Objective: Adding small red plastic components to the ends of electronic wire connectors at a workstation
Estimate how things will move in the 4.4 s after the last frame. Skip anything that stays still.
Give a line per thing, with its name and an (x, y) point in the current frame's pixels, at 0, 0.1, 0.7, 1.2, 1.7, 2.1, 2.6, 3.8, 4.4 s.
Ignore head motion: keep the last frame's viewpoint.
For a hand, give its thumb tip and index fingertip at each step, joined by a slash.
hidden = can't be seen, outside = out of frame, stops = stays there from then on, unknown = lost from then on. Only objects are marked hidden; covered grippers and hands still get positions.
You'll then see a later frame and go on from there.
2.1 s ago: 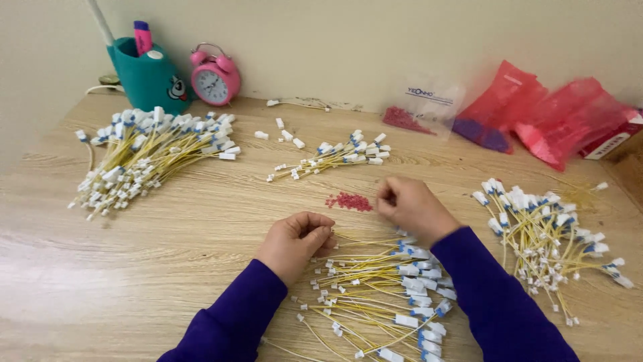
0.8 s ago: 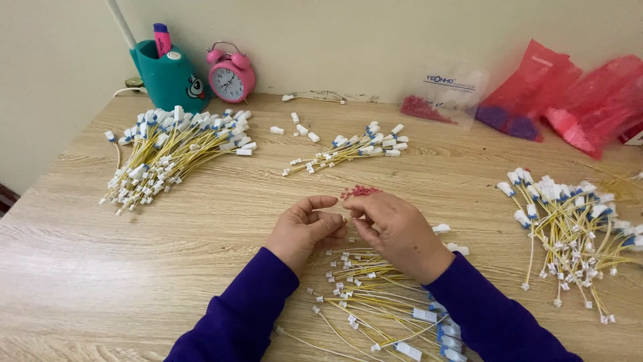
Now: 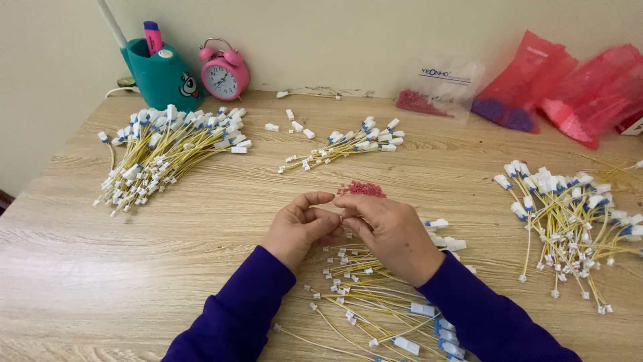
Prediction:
yellow wire with white connectors: (344, 225) (345, 225) (367, 217) (367, 221) (391, 230) (384, 231) (392, 233) hidden hidden
yellow wire with white connectors: hidden hidden hidden hidden hidden (336, 148) (341, 146) (365, 230) (380, 229)
left hand: (337, 220)/(332, 201) (338, 220)/(332, 201) (336, 219)/(331, 196) (337, 220)/(332, 193) (346, 231)/(357, 229) (341, 226)/(352, 220) (333, 204)/(320, 185) (339, 218)/(339, 212) (337, 222)/(339, 214)
right hand: (345, 217)/(333, 199) (345, 219)/(334, 199) (350, 221)/(344, 214) (347, 221)/(341, 220) (380, 165)/(376, 161) (353, 149)/(360, 151) (364, 139)/(367, 146) (376, 217)/(370, 220) (396, 195)/(388, 195)

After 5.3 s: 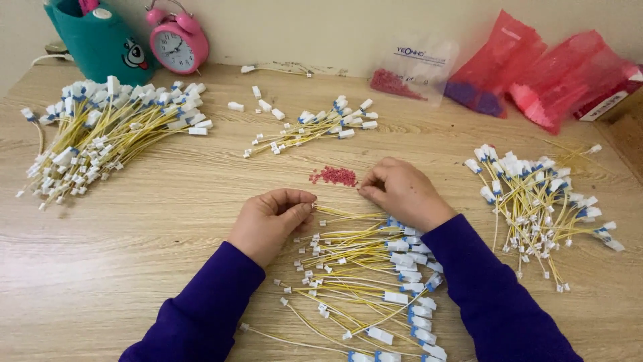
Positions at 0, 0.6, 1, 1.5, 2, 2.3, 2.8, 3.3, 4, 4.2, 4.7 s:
yellow wire with white connectors: (354, 215) (352, 213) (334, 218) (332, 216) (342, 207) (341, 207) (343, 210) (345, 210) (363, 209) stops
left hand: (310, 208)/(313, 200) (309, 208)/(312, 200) (310, 209)/(314, 200) (312, 206)/(309, 189) (317, 207)/(310, 190) (317, 209)/(312, 190) (316, 212)/(313, 190) (317, 214)/(314, 187) (325, 226)/(332, 226) (326, 223)/(331, 221) (325, 223)/(329, 221)
right hand: (362, 192)/(365, 189) (358, 184)/(360, 175) (329, 210)/(326, 190) (327, 208)/(325, 198) (321, 208)/(318, 202) (320, 209)/(319, 201) (318, 207)/(312, 204) (323, 214)/(317, 206) (356, 131)/(349, 128) (339, 126)/(332, 123) (340, 137)/(344, 135)

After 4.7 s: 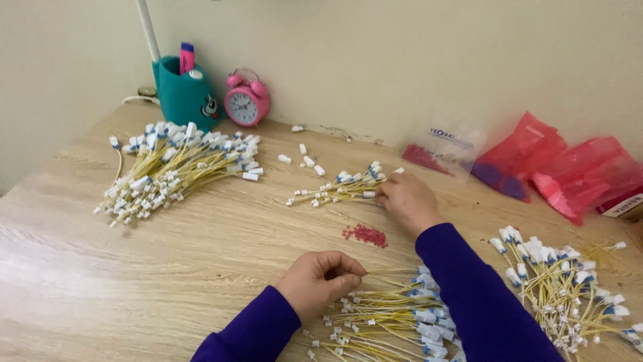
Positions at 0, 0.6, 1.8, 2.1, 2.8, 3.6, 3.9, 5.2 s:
yellow wire with white connectors: (357, 191) (354, 186) (385, 273) (385, 275) (380, 275) (365, 270) (362, 268) (380, 268)
left hand: (358, 280)/(361, 278) (354, 270)/(358, 262) (348, 260)/(350, 255) (348, 261)/(351, 257) (341, 256)/(346, 250) (345, 258)/(347, 253) (345, 256)/(346, 253) (347, 261)/(342, 240)
right hand: (375, 199)/(378, 197) (383, 183)/(374, 188) (399, 247)/(393, 243) (403, 249)/(396, 247) (390, 242)/(390, 235) (367, 259)/(362, 252) (361, 261)/(359, 253) (360, 268)/(354, 261)

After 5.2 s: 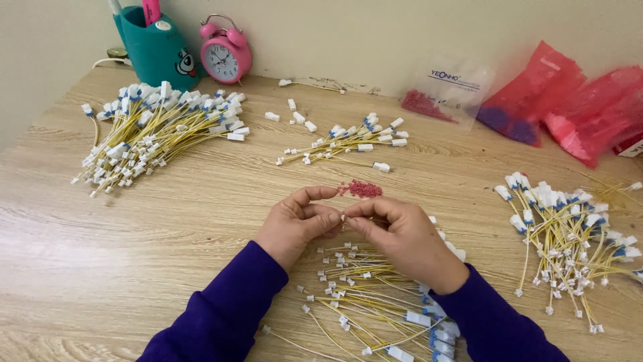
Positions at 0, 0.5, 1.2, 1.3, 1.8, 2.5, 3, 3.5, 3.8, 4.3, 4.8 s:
yellow wire with white connectors: (357, 163) (357, 163) (347, 164) (350, 164) (368, 197) (375, 227) stops
left hand: (339, 217)/(335, 196) (346, 222)/(340, 192) (340, 219)/(343, 213) (339, 219)/(342, 213) (321, 199)/(326, 184) (336, 213)/(335, 207) stops
right hand: (351, 222)/(344, 216) (350, 226)/(343, 220) (366, 170)/(370, 171) (371, 169)/(373, 172) (403, 210)/(403, 210) (387, 206)/(387, 206) (396, 205)/(391, 203) (400, 199)/(396, 199) (393, 204)/(385, 203) (381, 204)/(382, 203) (381, 201)/(383, 196)

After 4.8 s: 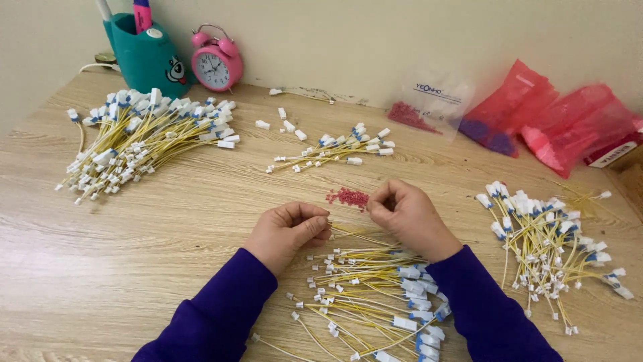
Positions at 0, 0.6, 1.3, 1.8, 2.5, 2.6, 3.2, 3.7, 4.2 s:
yellow wire with white connectors: (364, 234) (341, 227) (336, 228) (353, 224) (355, 227) (357, 228) (362, 227) (375, 231) (371, 231)
yellow wire with white connectors: hidden hidden hidden hidden hidden hidden hidden (329, 158) (345, 160)
left hand: (326, 221)/(326, 216) (323, 216)/(322, 212) (328, 220)/(320, 208) (326, 219)/(320, 206) (327, 219)/(325, 206) (328, 221)/(325, 205) (333, 223)/(332, 205) (341, 232)/(341, 237) (315, 209)/(307, 191)
right hand: (369, 208)/(371, 203) (343, 226)/(341, 215) (332, 221)/(322, 213) (331, 221)/(328, 215) (330, 223)/(328, 220) (330, 225)/(328, 221) (340, 229)/(335, 224) (352, 161)/(349, 157) (363, 173)/(358, 167)

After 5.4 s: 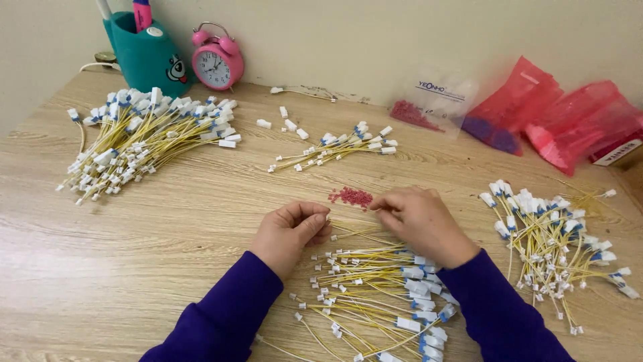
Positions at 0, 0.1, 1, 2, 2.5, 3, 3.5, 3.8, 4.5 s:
yellow wire with white connectors: (362, 231) (360, 231) (363, 233) (340, 225) (353, 222) (351, 219) (355, 223) (355, 227) (361, 222)
left hand: (323, 217)/(326, 212) (323, 218)/(326, 211) (324, 218)/(327, 213) (327, 217)/(323, 205) (327, 220)/(324, 206) (324, 217)/(320, 202) (326, 219)/(320, 202) (327, 221)/(324, 202) (325, 218)/(321, 197)
right hand: (376, 213)/(370, 211) (369, 213)/(367, 212) (356, 213)/(353, 205) (332, 219)/(328, 216) (332, 219)/(329, 216) (332, 216)/(328, 212) (335, 218)/(333, 218) (333, 220)/(331, 220) (338, 223)/(335, 215)

